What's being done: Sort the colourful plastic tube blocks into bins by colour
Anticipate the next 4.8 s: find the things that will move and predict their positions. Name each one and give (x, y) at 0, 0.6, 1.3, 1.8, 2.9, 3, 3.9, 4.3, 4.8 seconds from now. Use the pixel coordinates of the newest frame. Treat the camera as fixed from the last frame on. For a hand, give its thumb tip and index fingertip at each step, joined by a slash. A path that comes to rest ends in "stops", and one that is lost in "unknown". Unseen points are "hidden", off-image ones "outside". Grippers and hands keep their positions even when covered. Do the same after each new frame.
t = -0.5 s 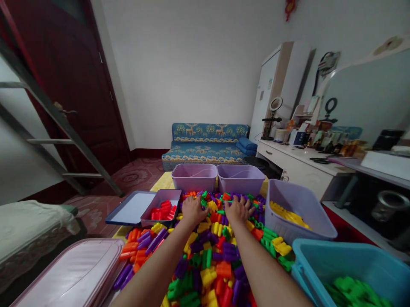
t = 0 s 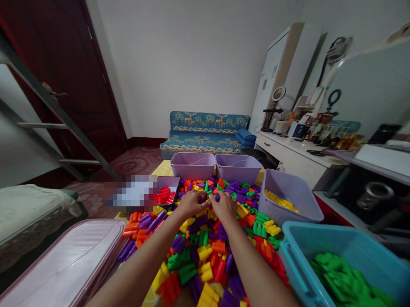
teal plastic bin: (343, 269) (343, 269) (343, 269) (343, 269) (343, 269) (343, 269) (343, 269) (343, 269) (369, 289)
pile of mixed colourful tube blocks: (205, 230) (208, 224) (205, 219) (205, 223) stops
yellow tube block: hidden hidden hidden hidden (240, 179) (263, 176) hidden hidden hidden
left hand: (211, 204)/(207, 195) (213, 288)/(217, 247) (209, 235)/(210, 213) (212, 246)/(212, 220) (212, 241)/(212, 223) stops
right hand: (212, 195)/(217, 192) (226, 291)/(231, 249) (230, 235)/(228, 208) (234, 240)/(230, 216) (245, 182)/(240, 176) (264, 182)/(260, 176) (322, 206)/(316, 201) (316, 197)/(321, 190) (319, 299)/(306, 268)

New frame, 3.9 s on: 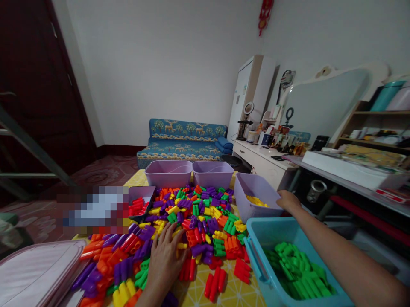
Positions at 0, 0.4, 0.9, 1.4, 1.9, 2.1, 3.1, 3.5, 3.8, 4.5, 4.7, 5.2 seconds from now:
teal plastic bin: (295, 263) (295, 263) (299, 261) (296, 252) stops
green tube block: hidden hidden hidden hidden hidden hidden (213, 247) (212, 245) (260, 223) hidden hidden hidden
left hand: (183, 247)/(185, 230) (184, 246)/(185, 230) (185, 246)/(185, 231) (215, 230)/(216, 217) (243, 241)/(243, 219) (244, 239)/(243, 222) (175, 258)/(182, 242) (182, 262)/(188, 239) (184, 258)/(188, 239) (183, 260)/(188, 240) (181, 263)/(187, 242) (176, 230)/(182, 225)
right hand: (280, 203)/(276, 199) (273, 195)/(277, 190) (272, 283)/(263, 258) outside/(230, 280) (232, 287)/(221, 259) (233, 289)/(221, 263) (221, 258)/(213, 244) (215, 245)/(215, 238) (260, 225)/(259, 217) (194, 237)/(190, 229) (192, 240)/(187, 234) (195, 228)/(193, 226)

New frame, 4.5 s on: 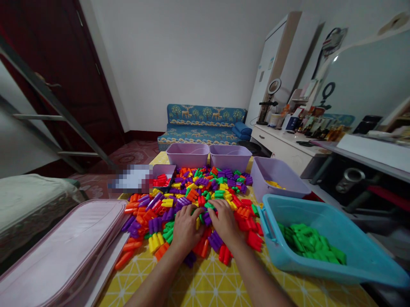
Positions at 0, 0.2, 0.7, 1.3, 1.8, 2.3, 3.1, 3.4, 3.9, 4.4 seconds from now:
yellow tube block: hidden hidden hidden (196, 188) (202, 191) (262, 168) hidden hidden hidden hidden
left hand: (201, 225)/(205, 210) (200, 226)/(205, 212) (195, 201)/(200, 197) (195, 193)/(196, 187) (199, 190)/(201, 186) (199, 195)/(202, 194) (203, 208)/(205, 202) (205, 203)/(206, 199) (206, 203)/(206, 200) (201, 188)/(208, 181)
right hand: (211, 208)/(207, 201) (209, 210)/(205, 205) (212, 202)/(209, 200) (209, 196)/(206, 188) (203, 197)/(203, 186) (254, 166)/(255, 169) (210, 211)/(205, 207) (209, 205)/(205, 204) (213, 204)/(208, 204) (212, 202)/(208, 204)

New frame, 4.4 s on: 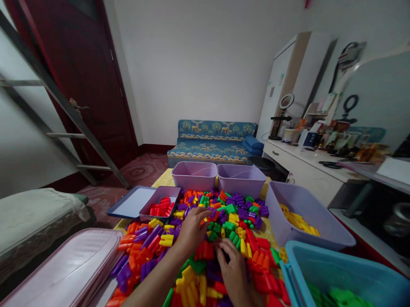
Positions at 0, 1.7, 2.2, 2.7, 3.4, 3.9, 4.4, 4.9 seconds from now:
purple tube block: hidden (201, 174) (234, 180) (232, 177) hidden hidden hidden hidden
orange tube block: hidden hidden hidden hidden hidden hidden (219, 201) (253, 194)
left hand: (206, 222)/(214, 213) (201, 174)/(200, 174) (234, 179)/(234, 179) (233, 176)/(230, 176) (208, 222)/(208, 211) (207, 220)/(210, 212) (209, 222)/(211, 213) (211, 223)/(212, 217)

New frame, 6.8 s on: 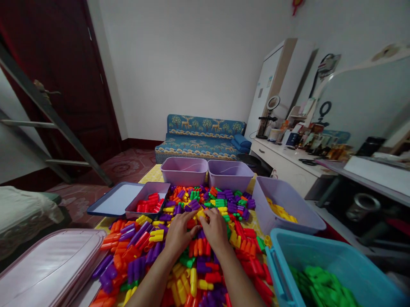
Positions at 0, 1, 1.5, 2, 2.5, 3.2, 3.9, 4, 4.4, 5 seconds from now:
green tube block: hidden hidden hidden (222, 220) (250, 207) hidden hidden hidden hidden hidden
left hand: (197, 226)/(198, 210) (198, 224)/(200, 217) (187, 220)/(192, 212) (195, 218)/(195, 220) (194, 233)/(198, 221) (192, 219)/(196, 222) (200, 229)/(207, 220) (201, 226)/(204, 221) (188, 205)/(191, 203) (169, 204)/(172, 198)
right hand: (204, 215)/(201, 216) (208, 216)/(211, 206) (206, 227)/(205, 219) (223, 225)/(218, 215) (248, 212)/(249, 210) (200, 223)/(198, 222) (214, 221)/(212, 218) stops

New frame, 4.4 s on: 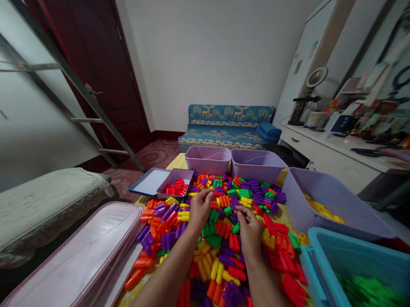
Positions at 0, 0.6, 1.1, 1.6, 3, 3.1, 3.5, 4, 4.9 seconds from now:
orange tube block: (223, 229) (223, 229) (223, 229) (223, 229) (223, 229) (223, 229) (224, 227) (230, 219) (234, 211)
left hand: (212, 192)/(215, 191) (194, 189)/(196, 184) (238, 248)/(236, 240) (224, 207)/(224, 211) (217, 214)/(222, 207) (217, 215)/(220, 206) (213, 213)/(217, 203) (221, 219)/(223, 206) (223, 217)/(225, 216)
right hand: (238, 211)/(236, 208) (238, 211)/(236, 208) (240, 211)/(238, 209) (240, 211)/(238, 208) (236, 212)/(234, 209) (235, 211)/(233, 209) (221, 232)/(221, 215) (226, 219)/(228, 214) (235, 213)/(235, 208)

